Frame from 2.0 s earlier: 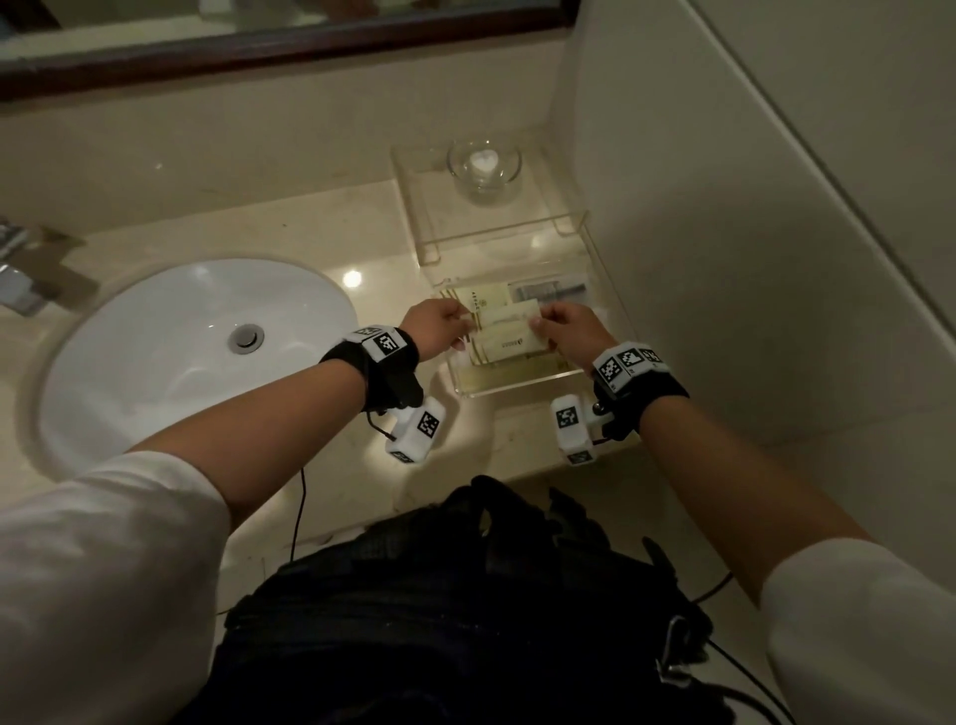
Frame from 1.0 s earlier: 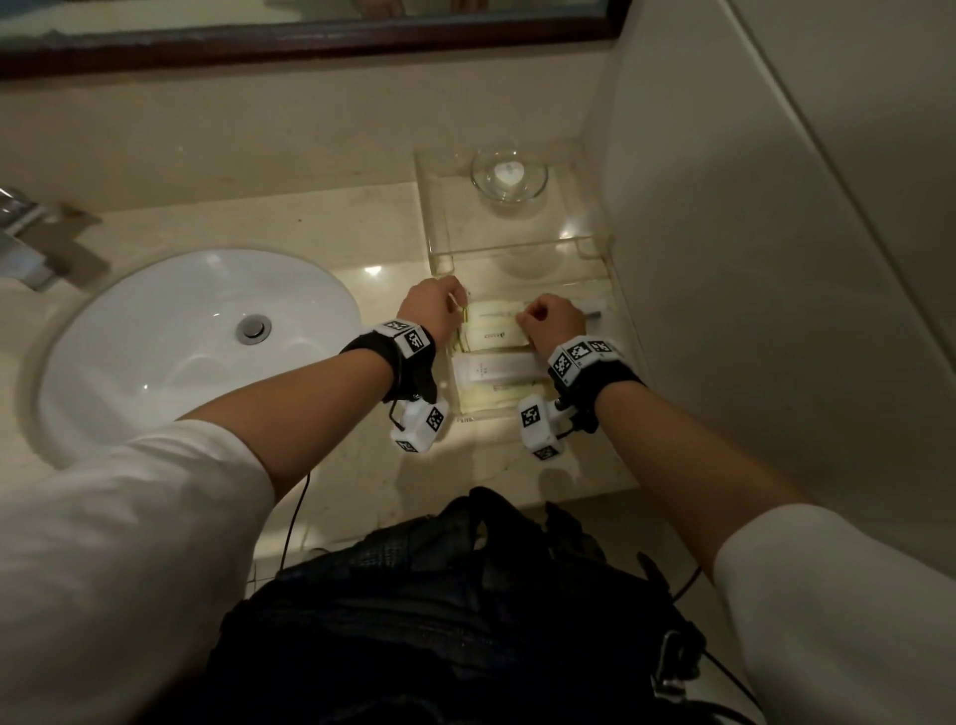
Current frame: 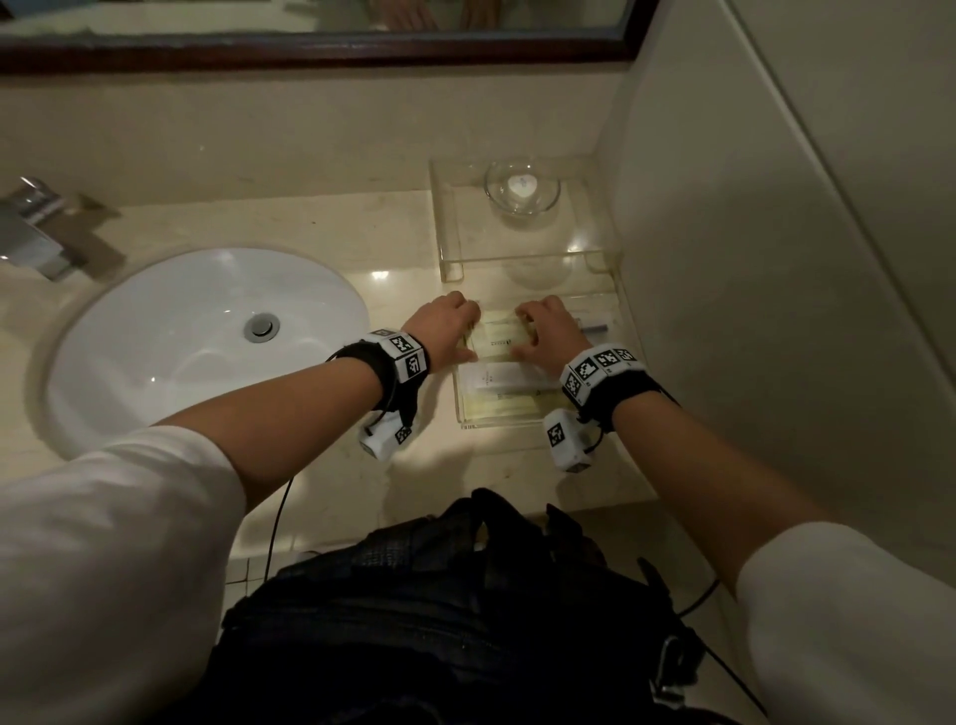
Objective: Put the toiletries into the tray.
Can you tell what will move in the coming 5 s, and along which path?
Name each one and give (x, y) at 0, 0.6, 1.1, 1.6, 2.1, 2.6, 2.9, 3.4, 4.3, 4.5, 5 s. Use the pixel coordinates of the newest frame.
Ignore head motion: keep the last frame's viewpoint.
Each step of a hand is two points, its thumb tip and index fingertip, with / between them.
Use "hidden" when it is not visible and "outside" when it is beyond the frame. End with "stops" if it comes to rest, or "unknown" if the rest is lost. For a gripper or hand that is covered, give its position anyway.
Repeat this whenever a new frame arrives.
long pale yellow packet: hidden hidden outside outside outside outside outside outside (185, 335) (342, 335) (519, 383)
left hand: (476, 354)/(473, 316) (411, 308)/(402, 303) (141, 360)/(146, 355) outside outside outside outside outside (126, 336)/(131, 322) (293, 331)/(296, 317) (469, 370)/(466, 364)
right hand: (512, 348)/(519, 308) (461, 314)/(459, 292) (208, 339)/(199, 330) outside outside outside outside outside (282, 329)/(288, 339) (427, 338)/(432, 346) (588, 386)/(596, 391)

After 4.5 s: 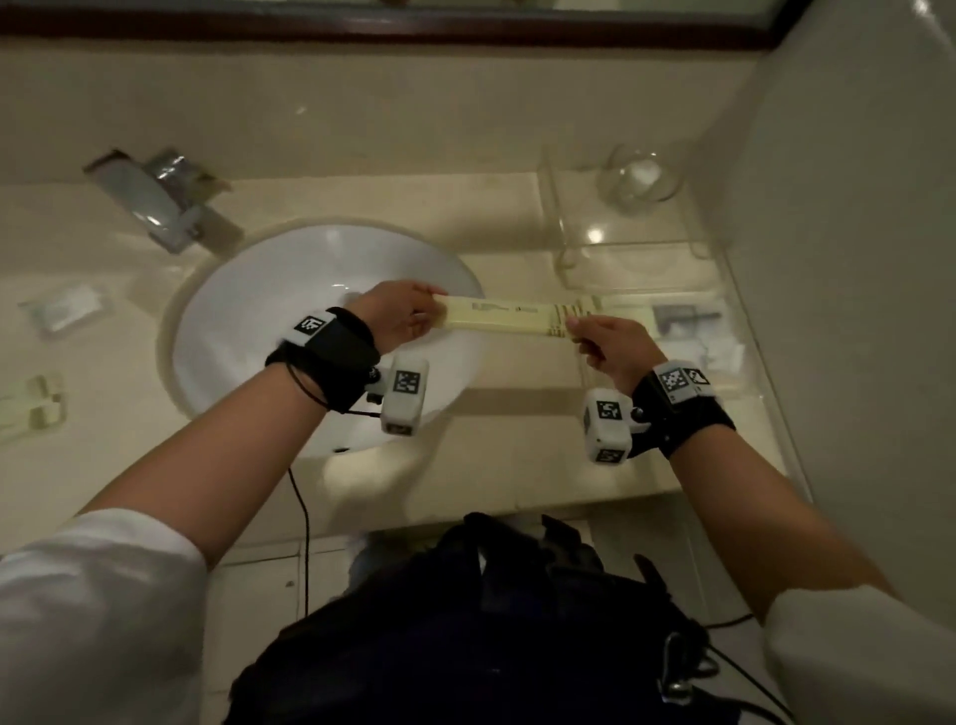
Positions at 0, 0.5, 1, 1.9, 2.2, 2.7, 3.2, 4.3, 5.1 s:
long pale yellow packet: (505, 315) (651, 366) (649, 381) stops
left hand: (443, 311)/(451, 297) (604, 353)/(605, 347) (602, 376)/(603, 366) (598, 375)/(601, 368) (594, 372)/(601, 369) (606, 361)/(594, 358) (479, 307)/(472, 317) (15, 322)/outside (46, 309)/(38, 311)
right hand: (570, 321)/(570, 329) (712, 371)/(714, 376) (704, 383)/(710, 383) (710, 387)/(715, 383) (707, 379)/(724, 381) (714, 374)/(728, 380) (557, 312)/(575, 309) (77, 308)/(96, 304) (84, 309)/(88, 308)

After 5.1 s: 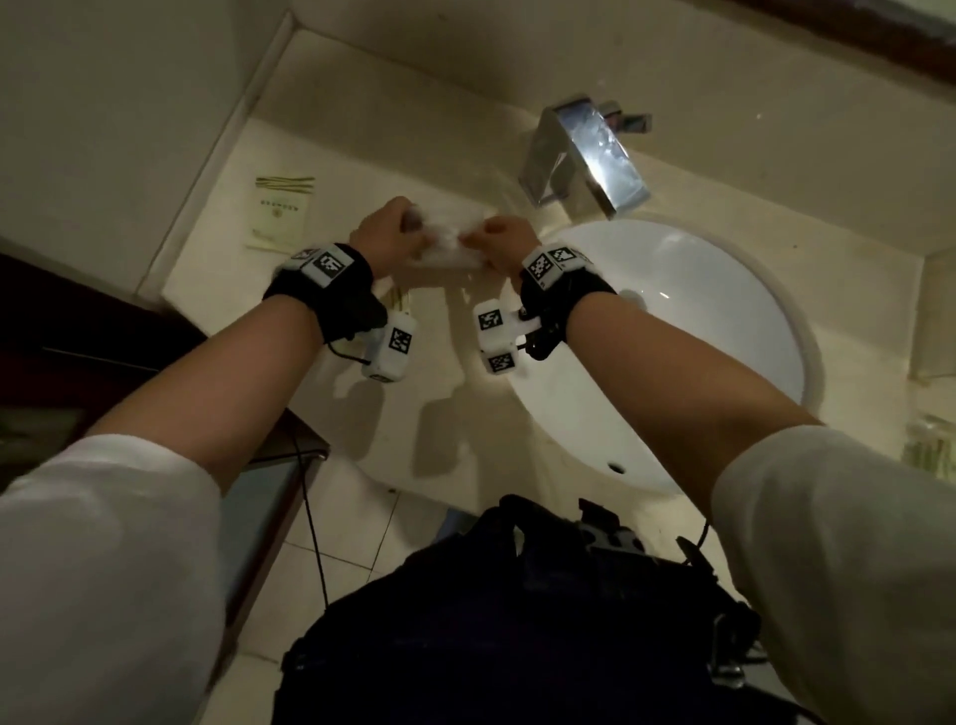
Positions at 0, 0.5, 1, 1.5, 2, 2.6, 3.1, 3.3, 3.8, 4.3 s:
small clear packet with white contents: (447, 239) (574, 314) (807, 411) outside outside outside outside outside outside outside
left hand: (440, 232)/(417, 224) (551, 301)/(550, 307) (778, 389)/(782, 396) outside outside outside outside outside outside (906, 420)/(908, 413)
right hand: (458, 240)/(475, 247) (585, 317)/(601, 331) (802, 412)/(812, 432) outside outside outside outside outside outside (929, 432)/(926, 410)

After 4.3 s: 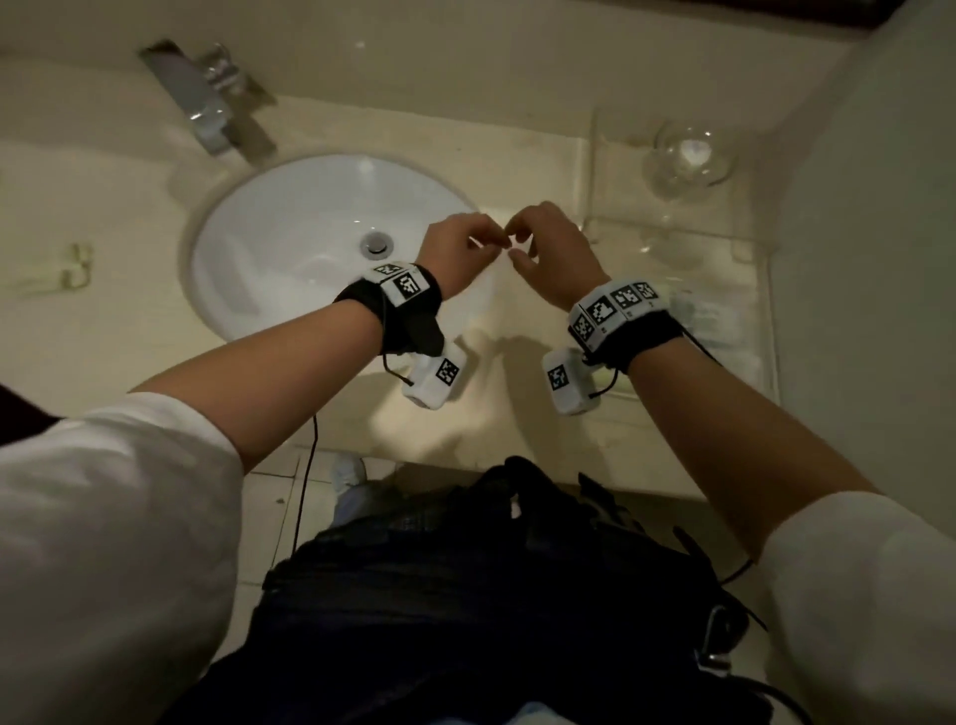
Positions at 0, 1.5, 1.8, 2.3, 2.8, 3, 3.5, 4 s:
small pale yellow striped packet: (49, 269) (23, 263) (17, 255) (167, 228) (465, 269) (564, 293) (643, 349) (630, 361)
left hand: (495, 246)/(505, 243) (24, 286)/(12, 239) (20, 269)/(13, 260) (162, 246)/(171, 234) (452, 266)/(447, 269) (543, 281)/(530, 292) (617, 331)/(595, 341) (596, 349)/(588, 348)
right hand: (513, 251)/(512, 234) (72, 272)/(74, 232) (62, 255)/(73, 236) (204, 235)/(223, 232) (495, 276)/(513, 284) (585, 299)/(604, 306) (664, 352)/(671, 351) (647, 363)/(665, 362)

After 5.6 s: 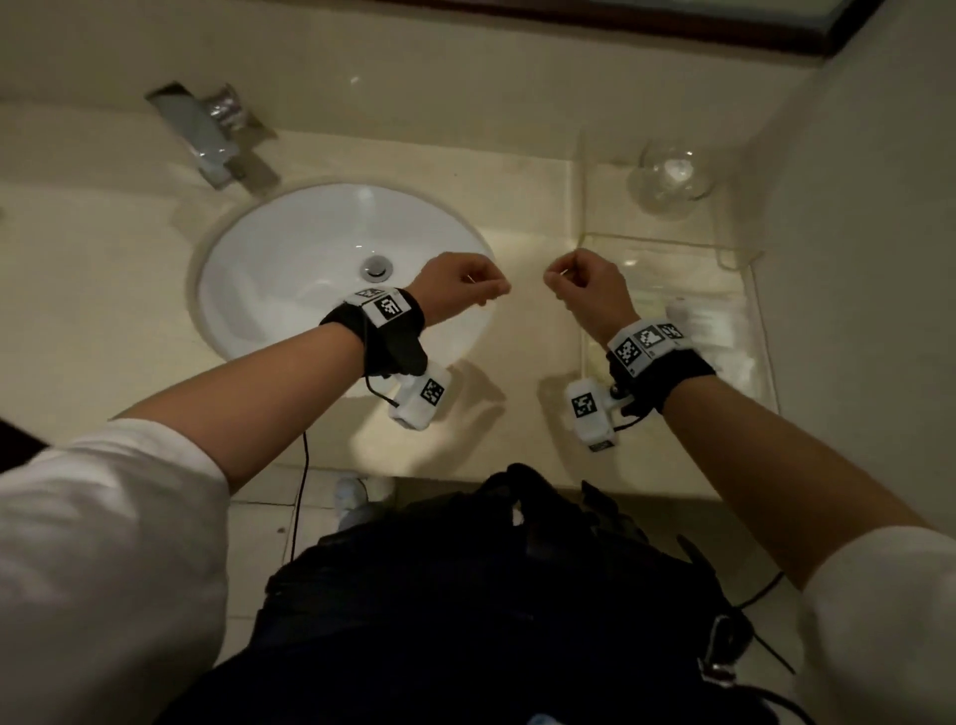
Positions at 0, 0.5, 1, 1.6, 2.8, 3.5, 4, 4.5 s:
wide yellow sachet with logo and text: outside outside outside outside outside (287, 238) (499, 284) (602, 312)
left hand: (505, 285)/(497, 291) (128, 230)/(130, 238) outside outside outside (263, 234)/(254, 230) (474, 274)/(475, 274) (574, 302)/(568, 302)
right hand: (541, 275)/(546, 275) (194, 263)/(204, 260) (28, 237)/(40, 226) outside/(6, 200) (35, 212)/(29, 219) (317, 229)/(315, 237) (531, 281)/(542, 289) (627, 308)/(635, 317)

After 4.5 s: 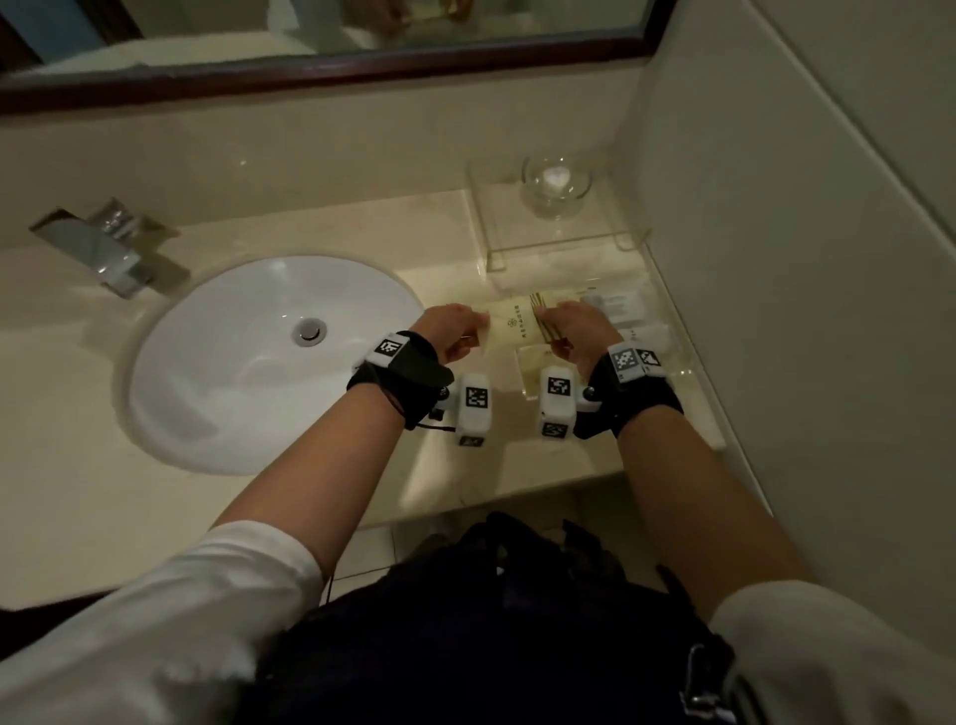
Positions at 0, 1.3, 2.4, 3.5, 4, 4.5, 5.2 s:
wide yellow sachet with logo and text: (515, 320) (647, 348) (622, 352) (634, 349) stops
left hand: (489, 318)/(481, 320) (614, 339)/(606, 341) (551, 333)/(559, 332) (541, 362)/(514, 297) (538, 363)/(525, 304) (539, 364)/(528, 299) (577, 364)/(589, 326)
right hand: (536, 311)/(544, 317) (672, 338)/(675, 349) (628, 358)/(645, 340) (572, 313)/(591, 309) (544, 310)/(562, 313) (582, 308)/(588, 303) (664, 352)/(656, 316)

